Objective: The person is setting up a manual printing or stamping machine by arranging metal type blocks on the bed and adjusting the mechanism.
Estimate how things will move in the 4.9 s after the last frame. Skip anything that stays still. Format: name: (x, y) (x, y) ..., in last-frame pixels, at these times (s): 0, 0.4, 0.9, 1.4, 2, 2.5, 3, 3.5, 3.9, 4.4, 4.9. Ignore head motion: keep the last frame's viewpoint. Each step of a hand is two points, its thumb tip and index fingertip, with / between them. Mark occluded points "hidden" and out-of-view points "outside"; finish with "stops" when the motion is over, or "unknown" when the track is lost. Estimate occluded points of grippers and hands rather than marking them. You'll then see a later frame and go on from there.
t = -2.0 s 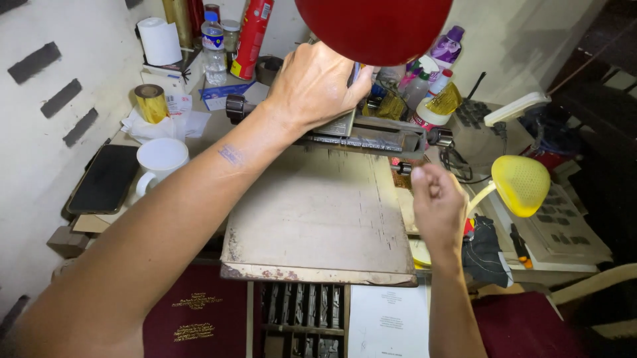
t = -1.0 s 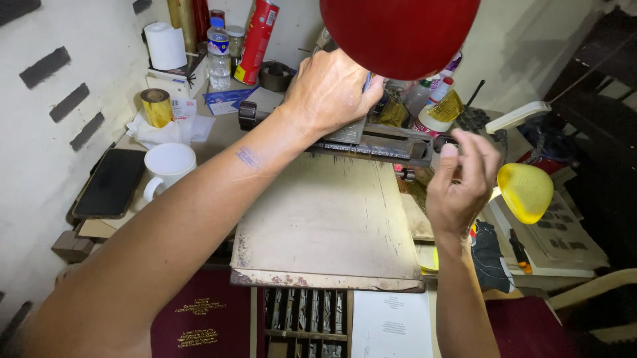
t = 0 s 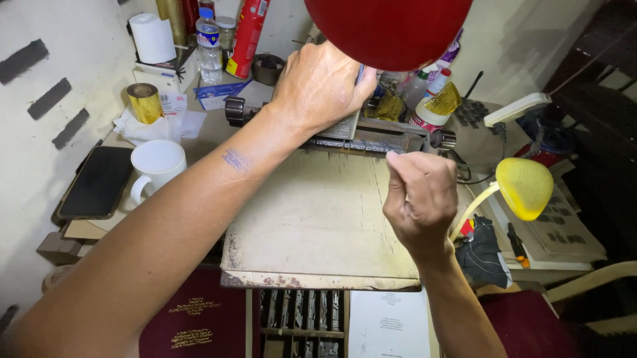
gray metal block with handle: (341, 127) (341, 126) (342, 127) (341, 126) (340, 125) (338, 125) (369, 116) (381, 131) (377, 130) (384, 135) (384, 136)
left hand: (370, 59)/(353, 59) (369, 60)/(354, 59) (376, 60)/(357, 60) (377, 60)/(360, 55) (371, 63)/(352, 63) (369, 62)/(351, 69) (395, 61)/(375, 70) (427, 61)/(400, 64) (429, 65)/(397, 66) (412, 68)/(408, 61) (405, 71)/(408, 65)
right hand: (393, 161)/(394, 155) (381, 156)/(374, 150) (350, 154)/(338, 150) (325, 150)/(312, 146) (378, 153)/(370, 150) (409, 153)/(412, 145) (452, 149)/(449, 129) (452, 152)/(451, 128) (445, 150)/(450, 125) (449, 146)/(447, 122) (451, 142)/(440, 136)

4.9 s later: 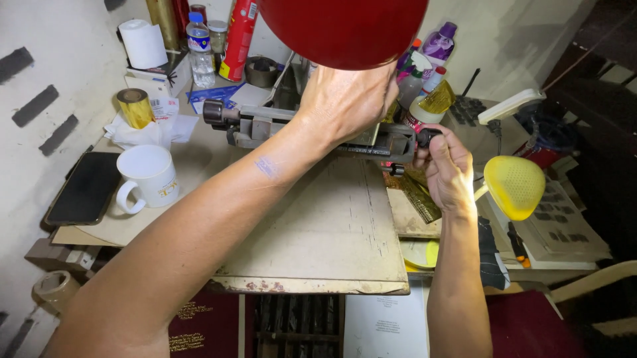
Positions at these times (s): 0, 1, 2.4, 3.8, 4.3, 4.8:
gray metal block with handle: (365, 135) (368, 136) (338, 131) (343, 131) (343, 131) (302, 115)
left hand: (384, 69)/(386, 63) (384, 69)/(388, 61) (359, 69)/(353, 77) (363, 65)/(356, 79) (360, 64)/(353, 81) (304, 34)/(286, 65)
right hand: (436, 140)/(427, 134) (435, 137)/(424, 129) (431, 145)/(434, 127) (440, 140)/(426, 135) (445, 131)/(426, 128) (382, 206)/(399, 174)

